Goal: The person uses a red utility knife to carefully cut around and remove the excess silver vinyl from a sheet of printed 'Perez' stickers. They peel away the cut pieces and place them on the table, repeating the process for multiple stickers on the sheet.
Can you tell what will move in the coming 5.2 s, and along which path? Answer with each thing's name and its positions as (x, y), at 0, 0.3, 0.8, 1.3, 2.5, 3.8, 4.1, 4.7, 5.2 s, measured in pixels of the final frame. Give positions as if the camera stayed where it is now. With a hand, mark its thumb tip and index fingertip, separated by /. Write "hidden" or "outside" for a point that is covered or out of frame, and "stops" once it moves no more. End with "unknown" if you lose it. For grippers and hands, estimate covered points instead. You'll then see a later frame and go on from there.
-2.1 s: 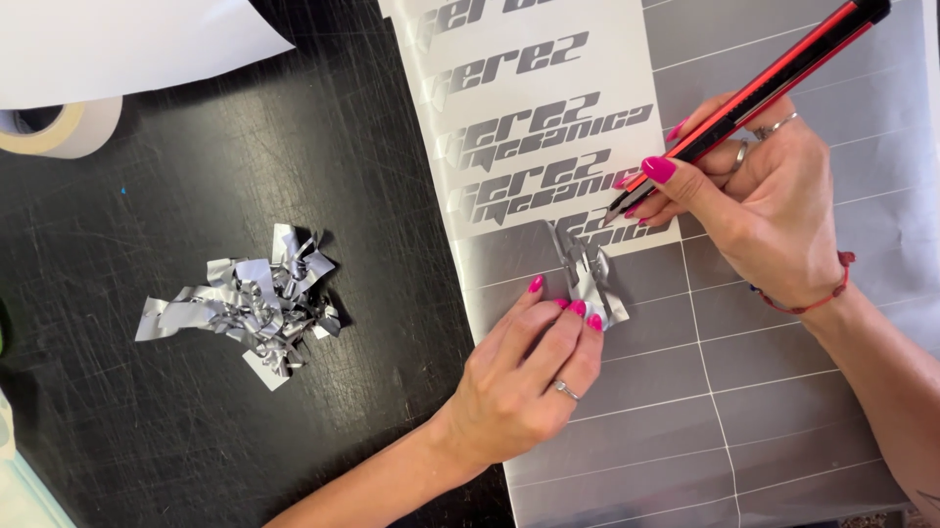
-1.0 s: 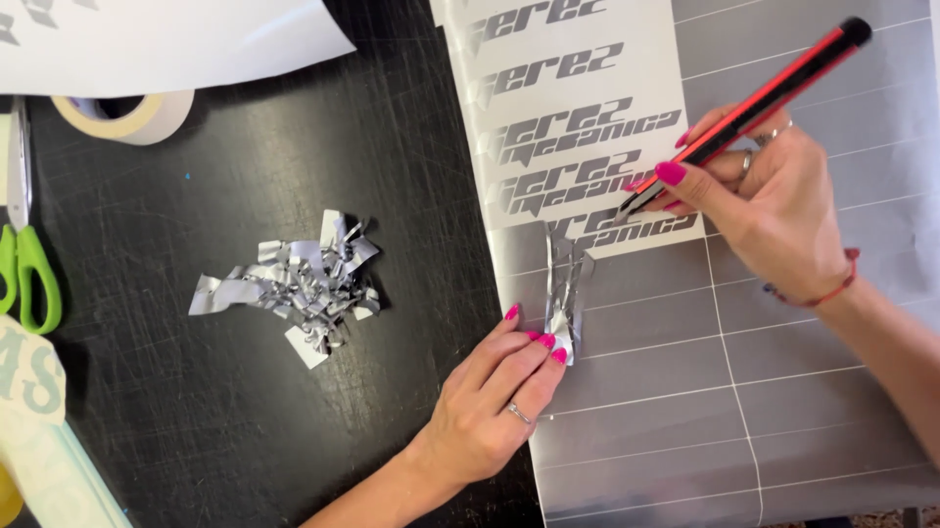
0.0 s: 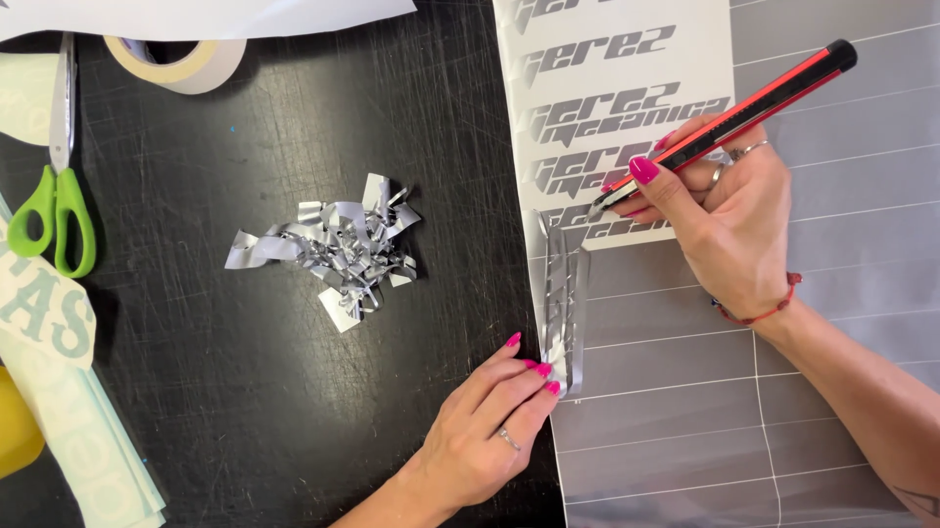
red and black utility knife: (726, 129) (722, 131) (714, 136) (724, 132) (756, 127) (751, 119) (761, 121) (766, 109) (804, 98)
strip of excess silver vinyl: (562, 308) (550, 315) (544, 318) (533, 238) (631, 261) (427, 258) (412, 268) hidden hidden
left hand: (551, 390)/(555, 388) (537, 401)/(539, 404) (529, 380)/(532, 388) (545, 267)/(508, 165) (577, 277)/(638, 234) (425, 303)/(427, 248) (436, 333)/(414, 264) (454, 291)/(425, 212) (417, 313)/(437, 270)
right hand: (638, 165)/(642, 196) (637, 165)/(633, 202) (627, 172)/(631, 207) (636, 170)/(626, 195) (662, 185)/(689, 243) (684, 149)/(696, 140) (693, 148)/(706, 133) (695, 139)/(709, 127) (749, 119)/(731, 113)

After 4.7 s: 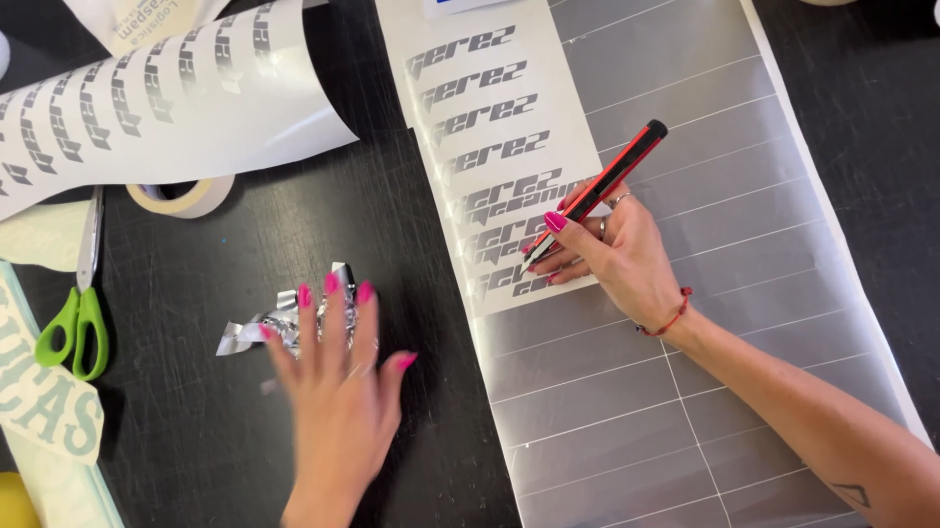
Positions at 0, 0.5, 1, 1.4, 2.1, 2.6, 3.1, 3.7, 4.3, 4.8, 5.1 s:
red and black utility knife: (595, 195) (614, 186) (693, 198) (677, 183) (653, 190) (656, 192) (658, 191) (659, 190) (619, 190) (567, 198) (568, 197)
left hand: (392, 359)/(359, 298) (342, 376)/(349, 342) (599, 429)/(584, 345) (600, 416)/(584, 336) (599, 410)/(580, 330) (602, 411)/(580, 329) (580, 371)/(550, 299) (545, 312)/(553, 251) (497, 324)/(490, 310) (503, 311)/(471, 278) (506, 312)/(472, 278)
right hand: (549, 222)/(565, 210) (581, 204)/(574, 200) (627, 221)/(636, 210) (598, 213)/(614, 206) (575, 220)/(591, 219) (578, 219)/(589, 220) (580, 219)/(593, 224) (582, 220)/(590, 236) (540, 226)/(552, 225) (503, 232)/(516, 229) (503, 230)/(517, 226)

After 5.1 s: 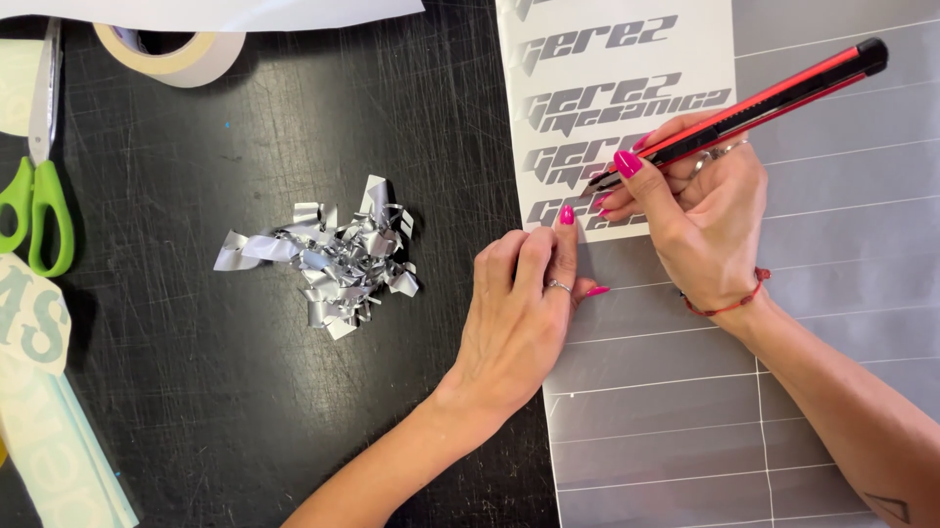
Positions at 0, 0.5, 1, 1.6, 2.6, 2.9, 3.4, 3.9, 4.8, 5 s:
red and black utility knife: (736, 122) (739, 117) (739, 120) (756, 111) (734, 44) (726, 45) (755, 37) (736, 46) (711, 39) outside
left hand: (588, 263)/(566, 215) (586, 264)/(567, 213) (585, 254)/(573, 194) (565, 261)/(600, 188) (596, 216)/(566, 145) (593, 205)/(573, 142) (589, 166)/(588, 132) (583, 208)/(578, 143) (575, 147)/(570, 150) (566, 142)/(563, 148)
right hand: (623, 156)/(641, 154) (625, 154)/(637, 157) (630, 155)/(642, 160) (645, 146)/(653, 159) (623, 93)/(641, 92) (624, 92)/(640, 92) (644, 67)/(650, 91) (628, 93)/(648, 92) (623, 80)/(637, 80) (637, 11)/(651, 16)

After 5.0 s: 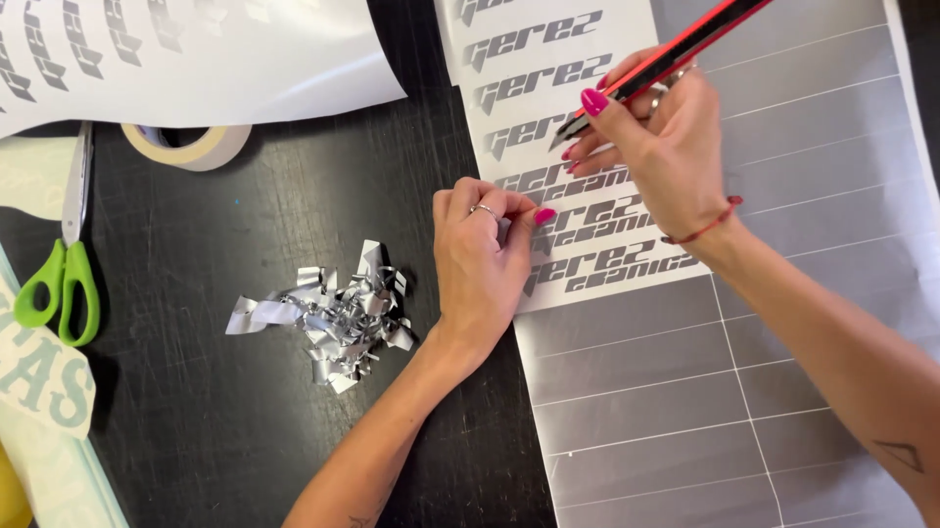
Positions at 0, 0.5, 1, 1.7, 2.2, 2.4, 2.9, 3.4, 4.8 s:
red and black utility knife: (664, 65) (638, 75) (628, 83) (737, 51) (734, 66) (731, 68) (733, 65) (735, 63) (861, 123)
left hand: (533, 208)/(532, 213) (541, 209)/(518, 161) (547, 212)/(525, 171) (536, 174)/(539, 185) (603, 214)/(577, 172) (603, 214)/(576, 174) (596, 208)/(585, 148) (594, 201)/(597, 144) (704, 221)/(688, 160)
right hand: (581, 102)/(594, 104) (557, 119)/(573, 116) (558, 117)/(574, 124) (633, 91)/(646, 99) (633, 106)/(651, 107) (631, 105)/(652, 105) (640, 103)/(655, 105) (645, 105)/(652, 114) (787, 118)/(841, 108)

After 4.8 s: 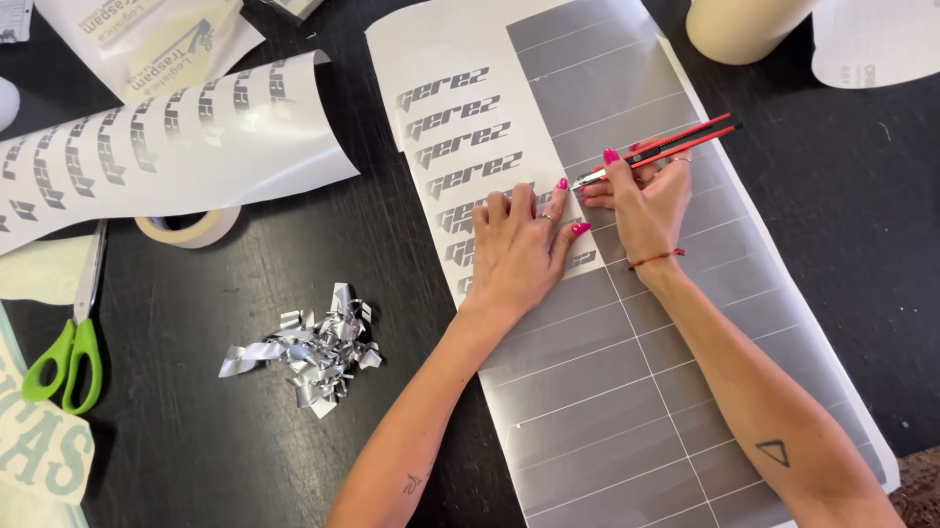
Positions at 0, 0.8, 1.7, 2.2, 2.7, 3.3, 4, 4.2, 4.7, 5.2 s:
red and black utility knife: (656, 153) (661, 145) (660, 150) (657, 155) (657, 150) (655, 147) (631, 156) stops
left hand: (577, 227)/(563, 191) (566, 220)/(564, 184) (557, 224)/(561, 182) (561, 227)/(565, 186) (557, 226)/(561, 185) (558, 227)/(563, 186) (532, 240)/(545, 202) (531, 237)/(545, 203) (531, 238)/(544, 204) (520, 235)/(540, 195)
right hand: (612, 154)/(646, 145) (619, 157)/(643, 142) (621, 155)/(641, 148) (617, 156)/(638, 149) (618, 151)/(641, 144) (616, 150)/(635, 144) (588, 160)/(610, 155) (598, 162)/(618, 154) (595, 164)/(616, 155) (587, 156)/(609, 153)

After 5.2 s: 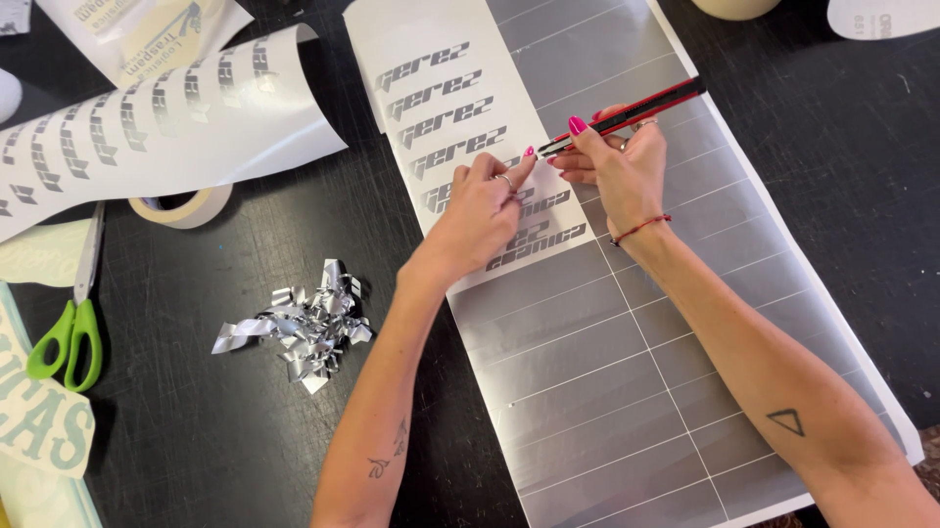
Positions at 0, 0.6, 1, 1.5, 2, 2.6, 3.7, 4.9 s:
red and black utility knife: (623, 117) (613, 125) (611, 126) (585, 140) (573, 148) (581, 144) (528, 167) (528, 173)
left hand: (511, 207)/(531, 165) (500, 220)/(515, 188) (503, 217)/(520, 187) (470, 236)/(493, 184) (469, 239)/(490, 194) (484, 236)/(493, 193) (431, 265)/(445, 212) (438, 262)/(452, 216)
right hand: (575, 118)/(599, 115) (569, 134)/(593, 126) (566, 141)/(589, 128) (540, 136)/(564, 136) (523, 154)/(553, 147) (532, 149)/(560, 146) (483, 172)/(507, 168) (482, 181)/(506, 173)

